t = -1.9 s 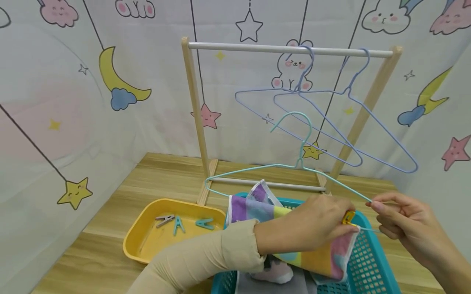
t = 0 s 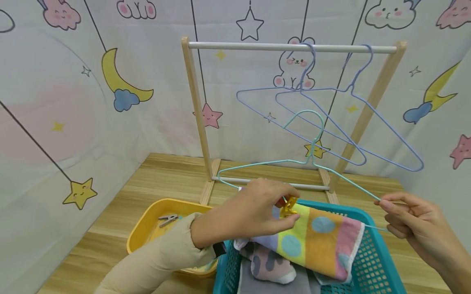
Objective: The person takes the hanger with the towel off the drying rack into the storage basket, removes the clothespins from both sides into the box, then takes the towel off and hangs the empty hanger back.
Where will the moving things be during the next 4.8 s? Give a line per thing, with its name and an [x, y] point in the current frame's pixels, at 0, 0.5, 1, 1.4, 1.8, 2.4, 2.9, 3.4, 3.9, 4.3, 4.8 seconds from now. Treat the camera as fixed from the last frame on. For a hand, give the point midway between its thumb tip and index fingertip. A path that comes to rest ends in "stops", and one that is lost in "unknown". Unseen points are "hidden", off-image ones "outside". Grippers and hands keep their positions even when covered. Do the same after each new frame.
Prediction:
mint green wire hanger: [311, 164] [312, 164] [312, 163] [313, 163] [313, 163] [312, 163] [311, 163] [312, 163] [316, 157] [318, 157] [319, 160]
colorful striped towel with dots: [304, 237] [301, 233] [298, 230] [298, 230] [297, 229] [298, 231] [299, 233] [300, 233] [308, 227] [307, 221] [302, 208]
yellow clothespin: [288, 207] [250, 197] [213, 197] [210, 244] stops
left hand: [293, 207] [254, 197] [218, 197] [219, 192] [238, 192] [272, 200] [295, 208] [293, 210] [300, 199] [300, 187] [293, 166]

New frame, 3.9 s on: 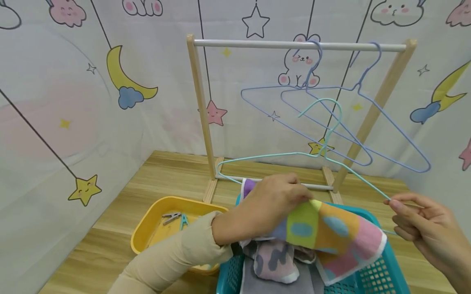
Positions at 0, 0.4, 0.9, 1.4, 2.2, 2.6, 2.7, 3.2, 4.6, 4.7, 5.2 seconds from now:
mint green wire hanger: [322, 156] [323, 156] [324, 159] [324, 162] [334, 153] [332, 155] [331, 155] [325, 150] [307, 102] [303, 98] [278, 70]
colorful striped towel with dots: [313, 226] [312, 220] [308, 207] [308, 205] [278, 254] stops
left hand: [305, 198] [305, 186] [300, 165] [295, 155] [305, 163] [300, 167] [296, 166] [256, 136] [198, 94] stops
right hand: [384, 204] [383, 204] [381, 205] [383, 206] [396, 203] [393, 204] [393, 204] [388, 198] [377, 157] [374, 152] [337, 118]

